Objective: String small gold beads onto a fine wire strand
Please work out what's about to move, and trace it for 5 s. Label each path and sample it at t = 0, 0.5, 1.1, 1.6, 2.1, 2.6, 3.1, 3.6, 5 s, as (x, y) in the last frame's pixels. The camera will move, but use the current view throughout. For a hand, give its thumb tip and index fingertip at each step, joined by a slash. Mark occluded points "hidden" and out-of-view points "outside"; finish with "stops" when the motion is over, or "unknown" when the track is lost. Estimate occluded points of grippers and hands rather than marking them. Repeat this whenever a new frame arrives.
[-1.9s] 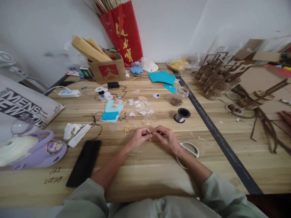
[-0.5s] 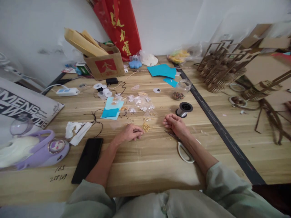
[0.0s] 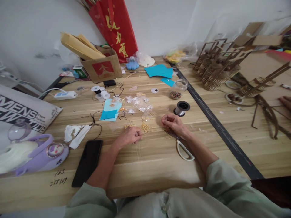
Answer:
fine wire strand with gold beads: (154, 130) (153, 131) (152, 132) (151, 133) (150, 134) (149, 134) (150, 133) (150, 136) (152, 129)
left hand: (143, 138)/(140, 139) (140, 140)/(139, 140) (138, 140)/(138, 140) (134, 140)/(135, 142) (134, 141)/(133, 143) (133, 140)/(132, 143) (135, 139)/(134, 141) (134, 141)/(135, 144) (138, 139)/(138, 140)
right hand: (162, 122)/(163, 123) (163, 122)/(164, 124) (163, 124)/(164, 125) (164, 123)/(164, 123) (164, 124)/(164, 125) (164, 125)/(164, 125) (165, 123)/(167, 123) (163, 126)/(164, 127) (167, 116)/(168, 117)

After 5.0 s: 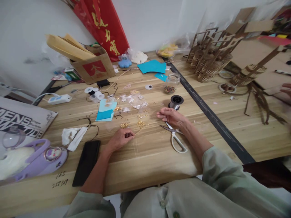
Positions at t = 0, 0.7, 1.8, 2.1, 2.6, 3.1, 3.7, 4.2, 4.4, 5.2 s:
fine wire strand with gold beads: (147, 125) (147, 128) (148, 129) (148, 129) (147, 130) (148, 130) (147, 129) (147, 130) (147, 130) (156, 124)
left hand: (134, 137)/(134, 138) (135, 132)/(137, 133) (144, 140)/(146, 126) (144, 137)/(145, 124) (144, 134)/(143, 133) (142, 132)/(142, 134) (138, 135)/(136, 136) (134, 135)/(134, 137) (133, 136)/(133, 138) (159, 136)/(158, 138)
right hand: (161, 112)/(162, 112) (157, 118)/(159, 119) (156, 117)/(159, 119) (157, 117)/(159, 119) (156, 118)/(159, 119) (156, 119)/(159, 120) (156, 119)/(158, 120) (156, 120)/(158, 120) stops

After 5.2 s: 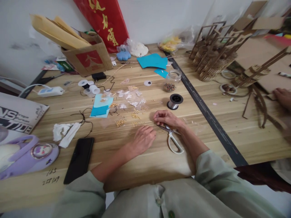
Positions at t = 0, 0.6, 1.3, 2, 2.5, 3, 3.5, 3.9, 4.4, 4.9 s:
fine wire strand with gold beads: (152, 124) (153, 125) (149, 128) (148, 123) (149, 121) (147, 120) (147, 122) stops
small gold bead: hidden hidden (150, 135) (144, 120) (145, 119) (146, 119) (146, 122) stops
left hand: (155, 136)/(154, 137) (157, 137)/(158, 139) (150, 137)/(151, 137) (143, 120)/(143, 119) (145, 119)/(145, 119) (148, 121)/(144, 118) (149, 123)/(145, 120) (149, 123)/(146, 119) (149, 124)/(147, 121) (147, 123)/(147, 123)
right hand: (155, 120)/(155, 120) (154, 121)/(155, 121) (152, 122)/(153, 121) (151, 120)/(152, 121) (150, 119)/(152, 120) (148, 120)/(148, 120) (148, 123)/(148, 123) stops

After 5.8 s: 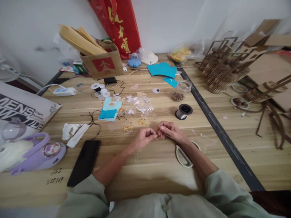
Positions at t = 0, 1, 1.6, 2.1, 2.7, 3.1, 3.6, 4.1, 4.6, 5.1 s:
left hand: (159, 136)/(157, 137) (155, 135)/(154, 137) (155, 136)/(155, 137) (155, 139)/(157, 141) (155, 140)/(156, 141) (155, 140)/(157, 141) (156, 140)/(157, 142) (154, 136)/(154, 137) (145, 126)/(144, 127) (146, 126)/(145, 127)
right hand: (160, 128)/(159, 131) (155, 144)/(158, 137) (154, 140)/(154, 139) (159, 137)/(160, 139) (161, 131)/(162, 134) (159, 132)/(159, 130) (160, 129)/(159, 127) (163, 129)/(163, 127) (165, 129)/(166, 130) (169, 135)/(169, 136)

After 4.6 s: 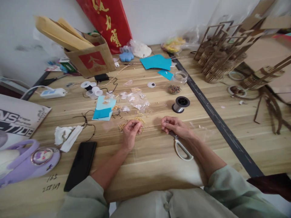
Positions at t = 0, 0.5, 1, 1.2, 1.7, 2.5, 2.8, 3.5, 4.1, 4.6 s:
left hand: (141, 123)/(140, 124) (142, 123)/(141, 124) (143, 124)/(142, 124) (144, 125)/(143, 124) (147, 127)/(146, 126) (152, 132)/(151, 131) (153, 133)/(152, 132) (153, 133)/(153, 133) (153, 132)/(151, 133) (149, 129)/(149, 130)
right hand: (162, 125)/(163, 125) (166, 130)/(167, 131) (165, 137)/(162, 135) (163, 137)/(160, 136) (156, 131)/(157, 132) (155, 132)/(153, 132) (155, 133)/(154, 134) (156, 132)/(155, 133) (156, 131)/(155, 131) (157, 130)/(155, 126)

